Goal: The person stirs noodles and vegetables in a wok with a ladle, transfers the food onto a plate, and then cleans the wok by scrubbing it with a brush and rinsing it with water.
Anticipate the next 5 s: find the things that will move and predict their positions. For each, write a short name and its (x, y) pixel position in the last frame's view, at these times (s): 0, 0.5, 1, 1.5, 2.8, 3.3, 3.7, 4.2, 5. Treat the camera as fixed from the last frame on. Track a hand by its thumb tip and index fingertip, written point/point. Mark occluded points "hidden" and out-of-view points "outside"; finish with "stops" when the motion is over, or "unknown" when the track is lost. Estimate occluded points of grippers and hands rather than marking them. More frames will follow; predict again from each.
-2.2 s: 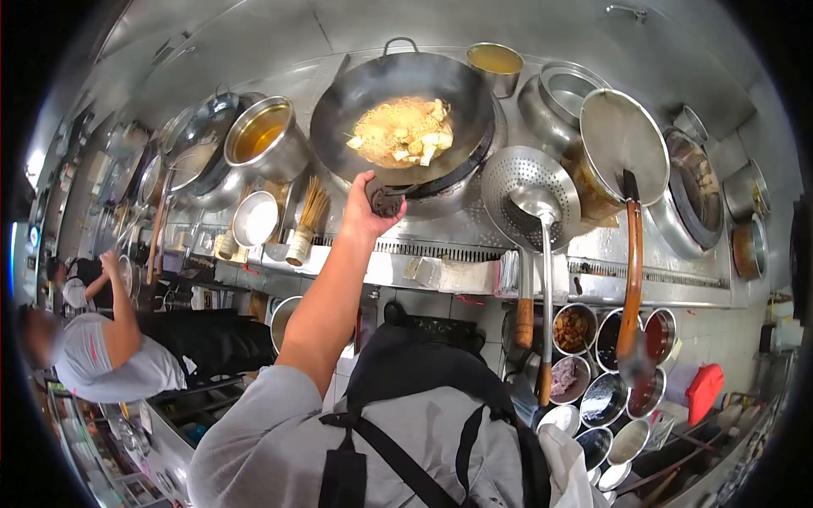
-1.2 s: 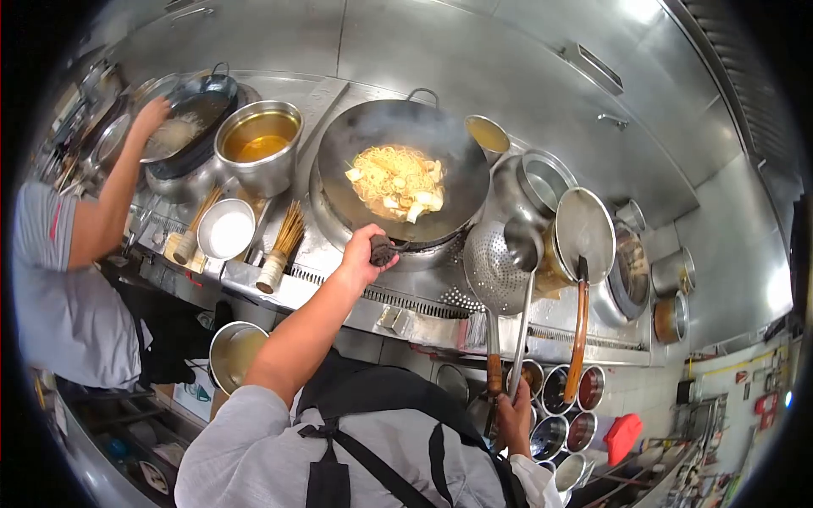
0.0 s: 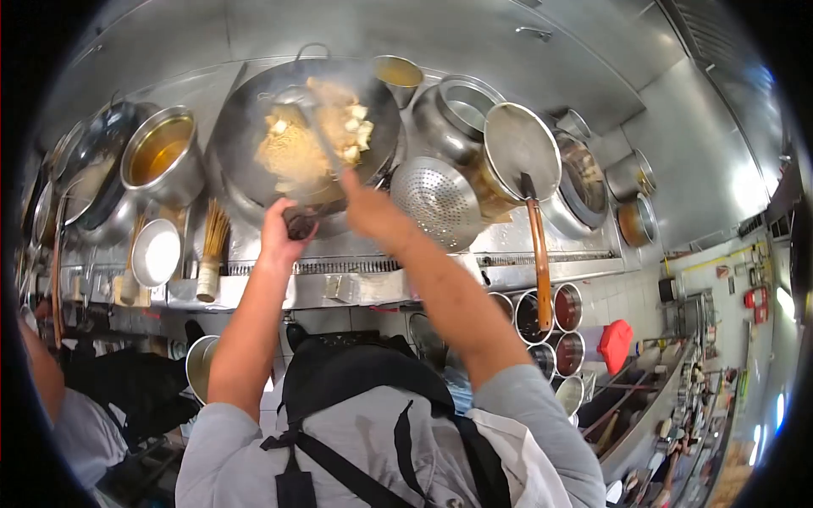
large black wok: (307, 135) (310, 185) (330, 139) (314, 147) (300, 131) (296, 150) (303, 155) (310, 155) (314, 133)
steel ladle with wooden grip: (321, 140) (381, 200) (346, 197) (357, 186) (348, 136) (345, 192) (349, 187) (355, 173) (345, 193)
noodles with vegetables: (311, 137) (319, 174) (343, 139) (312, 138) (302, 143) (302, 160) (313, 122) (317, 109) (312, 143)
dark folded cloth: (300, 222) (306, 306) (301, 242) (304, 263) (298, 222) (305, 250) (297, 281) (299, 282) (304, 223)
left hand: (290, 198)/(298, 198) (302, 271)/(307, 263) (290, 227)/(295, 225) (297, 243)/(303, 244) (291, 199)/(297, 202) (296, 221)/(302, 220) (288, 263)/(294, 258) (294, 263)/(298, 258) (298, 200)/(304, 204)
right hand: (356, 200)/(354, 180) (415, 260)/(417, 217) (418, 291)/(412, 249) (410, 278)/(408, 239) (340, 179)/(350, 162) (402, 289)/(400, 247) (398, 268)/(398, 231) (412, 254)/(411, 218) (386, 287)/(390, 252)

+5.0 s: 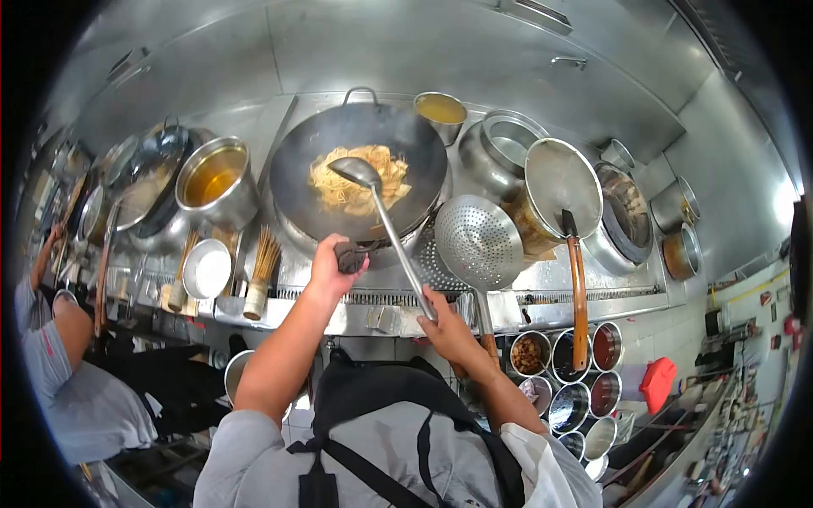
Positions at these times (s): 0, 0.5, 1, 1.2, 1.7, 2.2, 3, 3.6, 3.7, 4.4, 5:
large black wok: (360, 173) (353, 168) (355, 171) (356, 169) (351, 170) (341, 170) (344, 176) (358, 199) (359, 182) (363, 195) (353, 172)
steel ladle with wooden grip: (390, 230) (403, 222) (385, 215) (385, 215) (385, 215) (451, 189) (384, 222) (392, 240) (390, 245) (395, 214) (381, 264)
noodles with vegetables: (360, 180) (354, 174) (352, 174) (352, 174) (352, 174) (352, 174) (350, 197) (367, 159) (372, 182) (365, 151) (351, 181)
dark folded cloth: (349, 257) (346, 256) (345, 255) (345, 255) (347, 256) (347, 255) (349, 265) (347, 318) (349, 272) (348, 316) (344, 257)
left hand: (344, 235)/(349, 239) (342, 234)/(347, 238) (339, 235)/(345, 240) (340, 233)/(348, 239) (341, 235)/(347, 239) (340, 235)/(347, 237) (340, 247)/(345, 247) (339, 295)/(347, 293) (343, 247)/(349, 251) (344, 292)/(350, 287) (340, 235)/(347, 240)
right hand: (423, 321)/(429, 288) (442, 310)/(445, 274) (399, 444)/(427, 415) (393, 429)/(387, 433) (413, 287)/(428, 246) (463, 293)/(476, 259) (423, 304)/(423, 266) (445, 323)/(441, 284) (457, 326)/(447, 288) (441, 299)/(441, 259) (441, 353)/(437, 321)

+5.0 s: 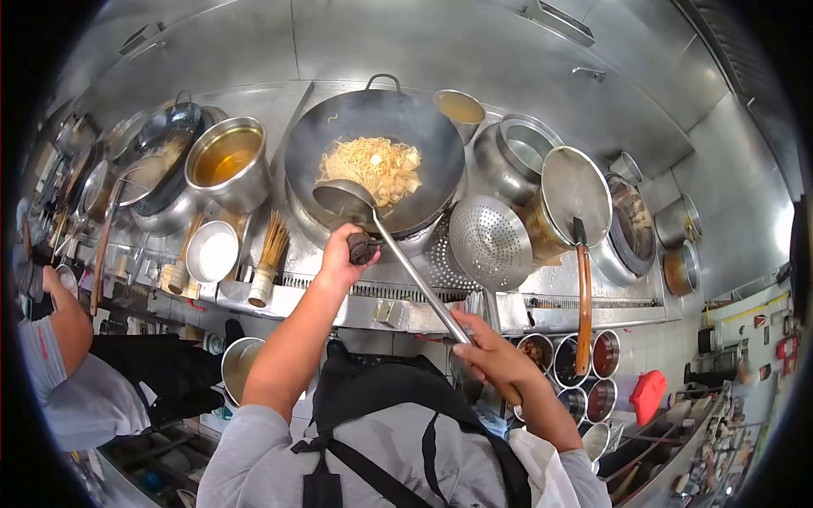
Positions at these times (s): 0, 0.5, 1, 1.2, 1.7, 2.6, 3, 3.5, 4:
steel ladle with wooden grip: (400, 258) (395, 221) (370, 179) (390, 229) (406, 234) (414, 235) (411, 225) (428, 173) (411, 219)
noodles with vegetables: (371, 171) (375, 166) (370, 170) (377, 175) (381, 171) (380, 179) (377, 181) (371, 169) (372, 190)
dark folded cloth: (360, 248) (361, 246) (362, 246) (361, 246) (362, 266) (370, 255) (365, 263) (364, 247) (359, 268)
left hand: (357, 225)/(363, 231) (358, 226)/(364, 231) (356, 225)/(362, 227) (356, 225)/(362, 228) (357, 247)/(358, 248) (363, 234)/(366, 239) (358, 241)/(364, 243) (358, 226)/(364, 230) (351, 244)/(358, 246)
right hand: (456, 350)/(452, 318) (420, 293)/(424, 261) (383, 228)/(392, 204) (439, 303)/(434, 268) (452, 323)/(449, 287) (469, 310)/(463, 270) (442, 329)/(451, 293) (423, 219)/(435, 198) (435, 310)/(443, 275)

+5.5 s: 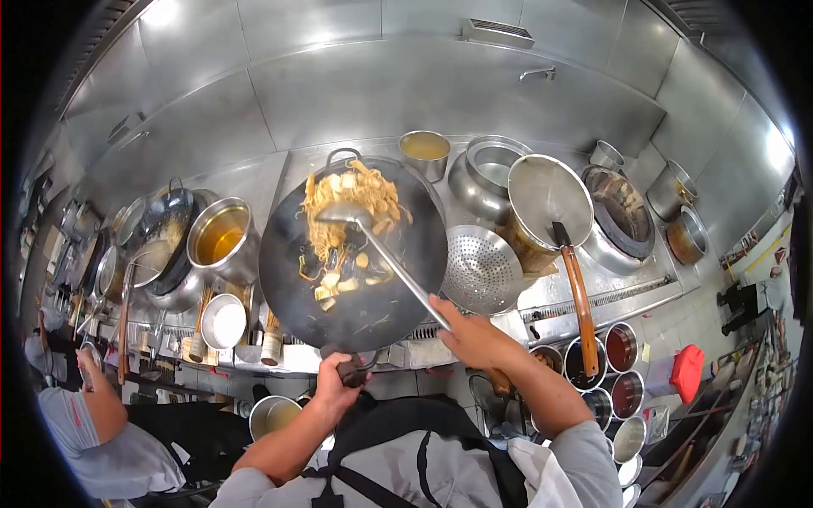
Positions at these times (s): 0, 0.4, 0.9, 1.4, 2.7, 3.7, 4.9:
steel ladle with wooden grip: (387, 258) (385, 256) (390, 255) (382, 264) (381, 257) (394, 314) (380, 348)
noodles with vegetables: (349, 213) (352, 209) (350, 212) (351, 216) (347, 213) (351, 275) (353, 286)
dark folded cloth: (349, 370) (347, 353) (350, 368) (351, 373) (354, 351) (332, 356) (329, 362)
left hand: (346, 347)/(350, 345) (342, 337)/(345, 331) (345, 351)/(350, 346) (346, 357)/(353, 351) (351, 335)/(353, 328) (330, 339)/(337, 338) (325, 346)/(336, 344)
right hand: (445, 332)/(438, 297) (432, 321)/(428, 284) (437, 322)/(432, 287) (439, 334)/(431, 299) (430, 332)/(428, 298) (440, 349)/(425, 337) (392, 404)/(391, 388)

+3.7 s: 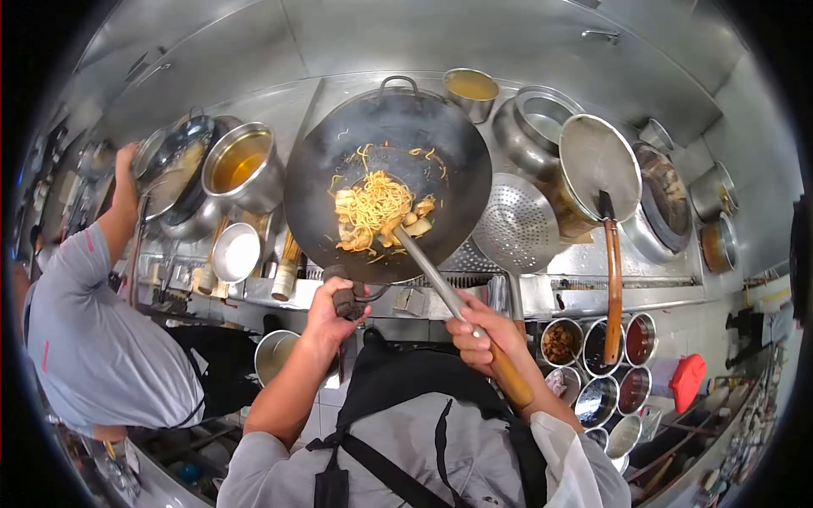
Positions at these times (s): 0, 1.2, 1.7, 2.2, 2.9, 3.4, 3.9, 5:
large black wok: (387, 185) (394, 193) (455, 310) outside outside outside outside outside
steel ladle with wooden grip: (422, 262) (400, 296) (431, 463) outside outside outside outside outside
noodles with vegetables: (379, 211) (379, 223) (429, 358) outside outside outside outside outside
dark folded cloth: (347, 298) (343, 305) (322, 376) outside outside outside outside outside
left hand: (347, 280)/(355, 279) (340, 287)/(353, 285) (332, 362)/(337, 348) outside outside outside outside outside
right hand: (467, 309)/(452, 292) (404, 361)/(406, 341) (407, 492)/(414, 466) outside outside outside (204, 505)/outside outside

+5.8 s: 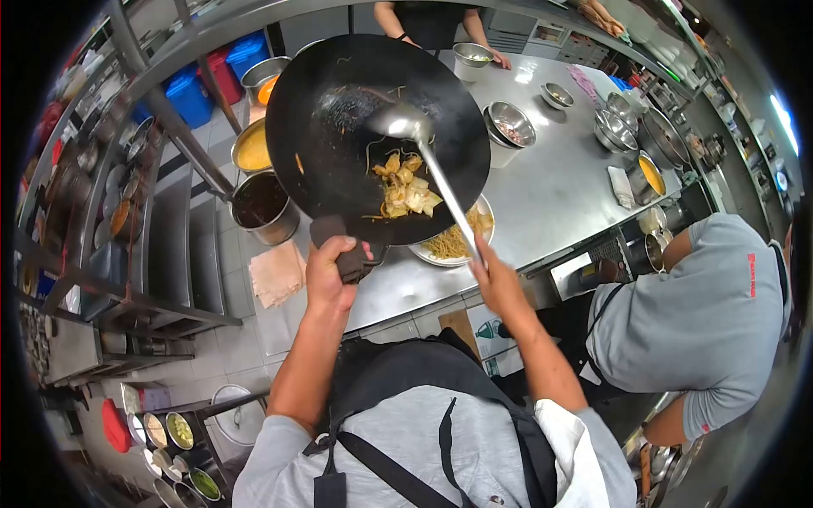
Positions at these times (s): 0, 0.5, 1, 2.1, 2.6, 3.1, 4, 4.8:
large black wok: (377, 140) (376, 132) (377, 135) (338, 136) (333, 151) (279, 258) outside outside
steel ladle with wooden grip: (440, 178) (451, 191) (467, 191) (548, 244) (516, 236) (452, 199) (217, 384) outside
dark folded cloth: (343, 250) (339, 243) (328, 241) (306, 226) (299, 256) (299, 405) outside outside
left hand: (348, 240)/(346, 231) (341, 229)/(342, 224) (333, 228)/(333, 223) (306, 210)/(309, 205) (296, 237)/(302, 237) (292, 398)/(298, 385) outside outside
right hand: (474, 264)/(480, 236) (487, 278)/(493, 251) (510, 275)/(513, 247) (532, 365)/(547, 340) (491, 352)/(497, 332) (466, 304)/(466, 293) (304, 394)/(290, 386) outside

